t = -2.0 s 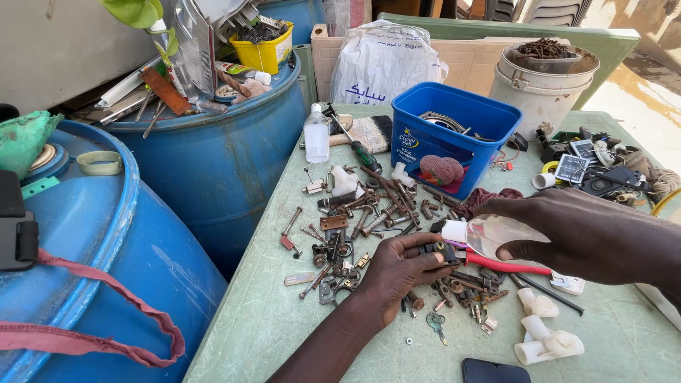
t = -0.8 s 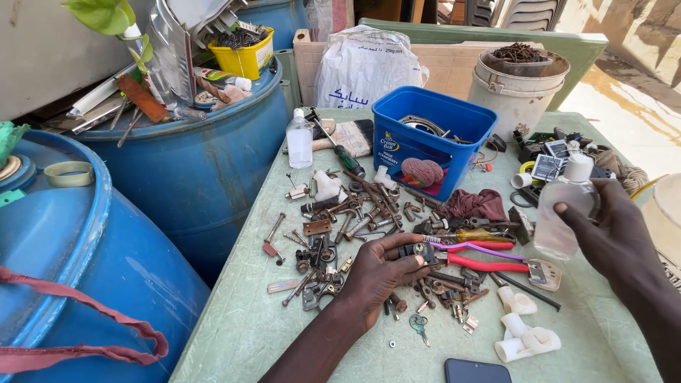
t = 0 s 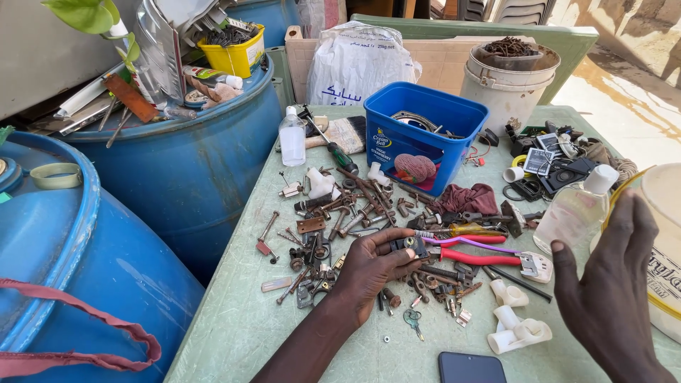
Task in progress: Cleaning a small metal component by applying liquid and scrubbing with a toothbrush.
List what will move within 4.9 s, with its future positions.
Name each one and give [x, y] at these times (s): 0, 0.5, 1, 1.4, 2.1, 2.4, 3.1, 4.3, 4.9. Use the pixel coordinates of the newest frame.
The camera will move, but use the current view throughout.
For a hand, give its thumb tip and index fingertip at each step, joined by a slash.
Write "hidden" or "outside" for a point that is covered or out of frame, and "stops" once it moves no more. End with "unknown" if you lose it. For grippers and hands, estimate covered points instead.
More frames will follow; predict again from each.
purple toothbrush: [469, 242] [460, 244] [450, 238] [464, 227] [452, 238] [448, 237] [449, 243] [469, 232] [465, 236]
dark square metal lock: [410, 247] [405, 245] [400, 248] [408, 242] [412, 239] [411, 238] [415, 243] [413, 233] [406, 242]
left hand: [412, 253]/[414, 233] [409, 252]/[412, 227] [421, 261]/[423, 232] [416, 249]/[417, 226] [411, 255]/[417, 224] [409, 258]/[419, 222] [415, 262]/[422, 225] [416, 251]/[416, 227] [428, 253]/[423, 231]
right hand: [557, 247]/[625, 191] [465, 244]/[460, 248] [448, 234]/[445, 236] [464, 225]/[464, 221] [457, 240]/[454, 234] [458, 237]/[455, 233] [457, 247]/[450, 235] [472, 233]/[466, 225] [468, 238]/[460, 229]

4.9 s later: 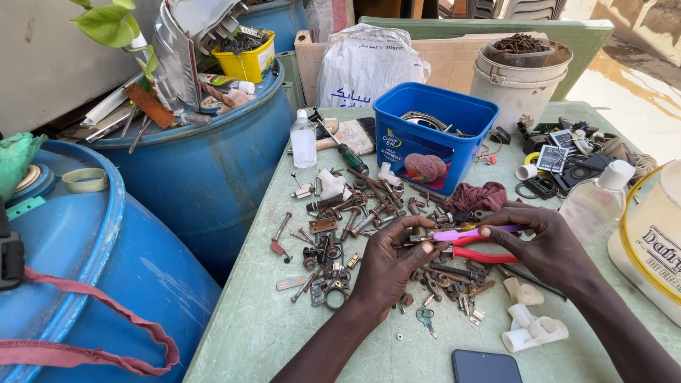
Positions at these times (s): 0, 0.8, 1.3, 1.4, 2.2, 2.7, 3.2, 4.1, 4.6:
purple toothbrush: [478, 232] [465, 232] [449, 237] [468, 231] [482, 218] [473, 226] [473, 228] [497, 215] [478, 228]
dark square metal lock: [418, 237] [412, 239] [405, 247] [411, 236] [419, 229] [424, 236] [422, 238] [428, 244] [427, 238]
left hand: [440, 248]/[435, 227] [438, 246]/[435, 230] [443, 247]/[439, 235] [425, 242]/[430, 227] [430, 246]/[425, 211] [438, 252]/[436, 233] [435, 253]/[434, 240] [439, 259]/[440, 251] [439, 259]/[441, 246]
right hand: [481, 233]/[472, 225] [468, 234]/[462, 231] [451, 237]/[444, 234] [468, 231]/[462, 230] [484, 219]/[479, 214] [475, 228]/[469, 221] [476, 228]/[467, 223] [501, 217]/[497, 213] [476, 235]/[468, 230]

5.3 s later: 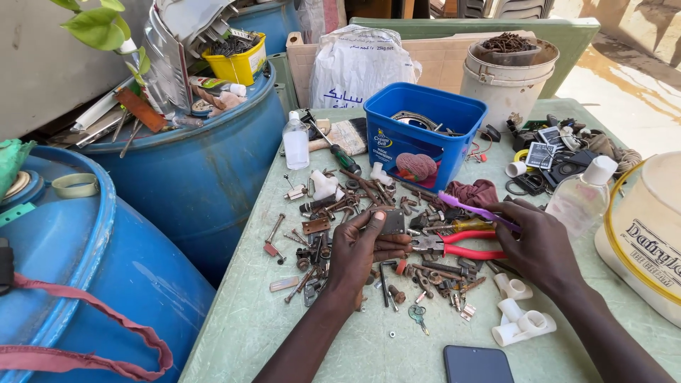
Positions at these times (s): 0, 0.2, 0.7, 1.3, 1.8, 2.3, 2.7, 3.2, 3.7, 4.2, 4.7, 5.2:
clear squeeze bottle with white cap: [579, 200] [579, 200] [579, 200] [579, 200] [579, 200] [579, 200] [579, 200] [579, 200] [579, 200] [579, 200] [565, 202] [531, 216]
purple toothbrush: [482, 213] [473, 221] [474, 230] [472, 231] [470, 231] [471, 232] [471, 232] [472, 232] [475, 234] [484, 252] stops
dark square metal lock: [389, 221] [389, 221] [393, 219] [399, 238] [403, 316] [384, 263] [382, 278] [380, 304] [384, 286] [384, 286] [384, 286] hidden
small green corroded key: [418, 316] [418, 316] [418, 316] [418, 316] [418, 316] [418, 316] [418, 316] [418, 316] [422, 290] [423, 271] [425, 254] [426, 238]
left hand: [382, 213]/[396, 206] [380, 213]/[395, 205] [391, 222]/[392, 201] [392, 216]/[411, 220] [406, 331]/[417, 298] [398, 267]/[404, 252] [393, 282]/[412, 263] [394, 303]/[412, 299] [407, 268]/[414, 265] [403, 223]/[409, 212] [404, 221]/[410, 219] [420, 235]/[421, 229]
right hand: [497, 224]/[483, 206] [488, 232]/[475, 212] [485, 236]/[474, 219] [485, 238]/[474, 219] [488, 237]/[474, 220] [487, 238]/[473, 222] [487, 238]/[475, 223] [488, 238]/[474, 224] [485, 241]/[474, 224] [555, 188]/[627, 135] [541, 202]/[592, 165] [524, 234]/[519, 200]

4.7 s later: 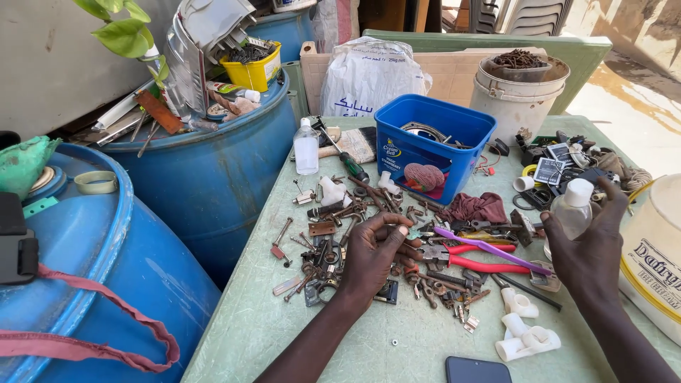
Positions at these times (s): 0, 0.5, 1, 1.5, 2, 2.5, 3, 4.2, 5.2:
clear squeeze bottle with white cap: [569, 217] [535, 229] [502, 250] [496, 245] [497, 245] [498, 244] [498, 244] [570, 225] [578, 219]
small green corroded key: [425, 259] [426, 243] [424, 257] [412, 257] [415, 261] [414, 260] [414, 260] [417, 257] [413, 245]
left hand: [407, 229]/[414, 226] [423, 243]/[425, 237] [426, 263]/[440, 253] [423, 261]/[434, 246] [426, 265]/[437, 247] [426, 263]/[438, 246] [426, 263]/[437, 246] [429, 262]/[438, 248] [420, 253]/[429, 238]
right hand: [545, 216]/[596, 181] [527, 247]/[523, 213] [504, 269]/[485, 224] [504, 262]/[479, 219] [506, 260]/[486, 220] [507, 259]/[485, 218] [505, 256]/[485, 217] [561, 228]/[588, 200] [580, 211]/[651, 153]

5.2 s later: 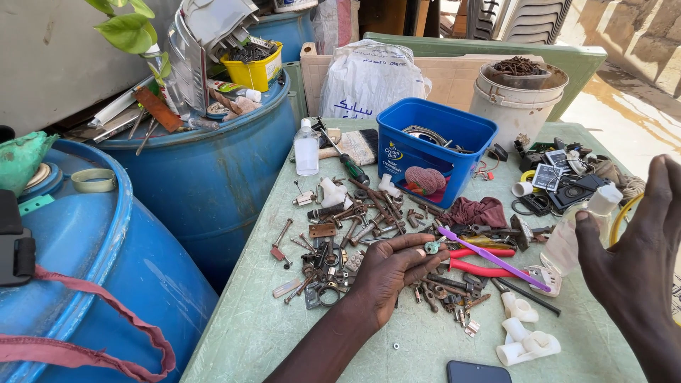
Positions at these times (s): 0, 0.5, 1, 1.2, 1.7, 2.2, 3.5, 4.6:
purple toothbrush: [493, 259] [483, 251] [489, 245] [481, 254] [478, 240] [478, 238] [486, 236] [474, 243]
left hand: [426, 255]/[435, 240] [422, 251]/[429, 235] [441, 265]/[438, 241] [443, 267]/[442, 241] [430, 254]/[431, 234] [424, 249]/[425, 230] stops
right hand: [587, 216]/[659, 160] [479, 255]/[476, 244] [490, 247]/[478, 246] [483, 253]/[470, 251] [479, 248]/[473, 244] [479, 244]/[473, 241] [488, 239]/[481, 235] [472, 246]/[465, 241]

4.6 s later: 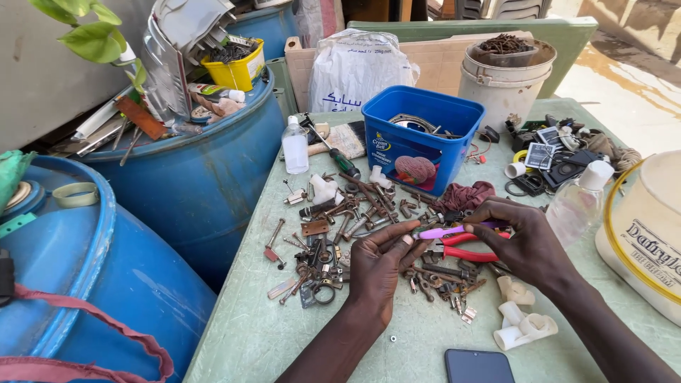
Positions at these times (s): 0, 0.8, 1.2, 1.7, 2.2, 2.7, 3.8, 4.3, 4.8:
purple toothbrush: [464, 229] [456, 229] [464, 224] [474, 216] [472, 229] [476, 225] [450, 238] [465, 225] [468, 227]
small green corroded key: [416, 235] [413, 227] [414, 229] [415, 226] [428, 233] [442, 240] hidden [416, 224] [422, 231]
left hand: [416, 241]/[419, 223] [411, 235]/[413, 220] [415, 237]/[415, 218] [412, 234]/[412, 218] [429, 242]/[440, 220] [448, 251]/[447, 230] [421, 239]/[420, 222] [417, 234]/[412, 220] [423, 239]/[425, 222]
right hand: [463, 232]/[456, 227] [462, 230]/[457, 229] [462, 230]/[457, 227] [473, 219]/[470, 218] [446, 230]/[458, 255] [449, 232]/[446, 244] [449, 237]/[445, 234] [462, 226]/[455, 223] [463, 233]/[454, 224]

